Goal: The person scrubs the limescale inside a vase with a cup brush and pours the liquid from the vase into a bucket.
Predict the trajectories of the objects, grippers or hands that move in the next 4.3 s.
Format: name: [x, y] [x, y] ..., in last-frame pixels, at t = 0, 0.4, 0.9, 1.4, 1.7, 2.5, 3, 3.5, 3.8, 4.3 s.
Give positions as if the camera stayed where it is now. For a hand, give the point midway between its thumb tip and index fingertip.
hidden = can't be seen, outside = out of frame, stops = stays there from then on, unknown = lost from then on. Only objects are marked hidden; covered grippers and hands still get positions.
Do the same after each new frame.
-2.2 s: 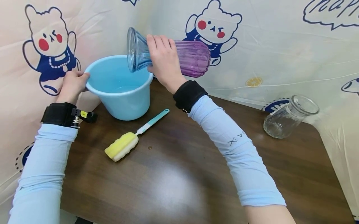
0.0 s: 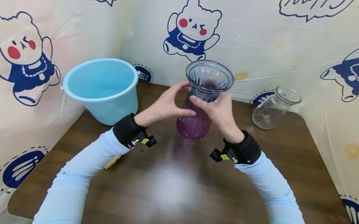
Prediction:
purple and blue ribbed glass vase: [201, 103] [214, 108] [249, 120] [284, 135] [309, 146] [329, 162] [329, 165] stops
left hand: [187, 96] [209, 105] [242, 118] [278, 135] [301, 144] [322, 155] [321, 160] [322, 161] [318, 161] [303, 161]
right hand: [194, 88] [209, 95] [243, 108] [284, 123] [310, 132] [345, 148] [339, 152] [337, 154] [337, 155] [316, 182]

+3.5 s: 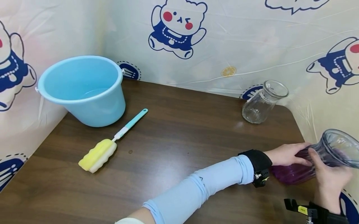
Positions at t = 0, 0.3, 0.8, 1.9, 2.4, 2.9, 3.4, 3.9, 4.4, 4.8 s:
left hand: [308, 154] [304, 154] [290, 154] [240, 125] [234, 118] [233, 114] [244, 104] [248, 99] stops
right hand: [321, 147] [322, 147] [302, 175] [256, 138] [259, 125] [270, 110] [271, 101] [268, 94] [268, 93] [268, 90]

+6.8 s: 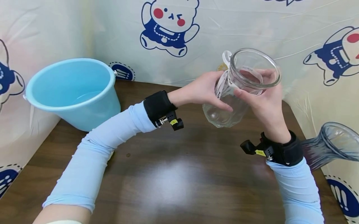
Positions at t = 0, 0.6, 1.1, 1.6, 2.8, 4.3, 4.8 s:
clear glass vase with white ribbon: [238, 90] [214, 104] [199, 122] [194, 136] [191, 143] stops
left hand: [228, 95] [205, 108] [194, 125] [189, 139] [183, 147] [150, 112] [143, 107]
right hand: [239, 81] [213, 94] [199, 115] [193, 131] [186, 137] stops

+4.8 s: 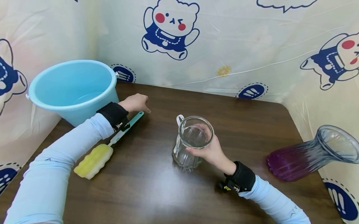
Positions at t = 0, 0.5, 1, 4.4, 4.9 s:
left hand: [143, 108] [135, 116] [136, 114] unknown

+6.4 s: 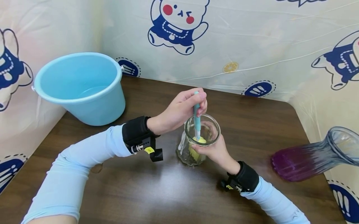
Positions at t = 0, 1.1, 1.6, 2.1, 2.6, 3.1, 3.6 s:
yellow sponge cup brush with teal handle: [197, 132] [196, 135] [198, 127] [197, 128] [198, 132] [201, 131] [208, 129]
left hand: [197, 102] [197, 106] [197, 98] [200, 110] [207, 121] [218, 120] [250, 108]

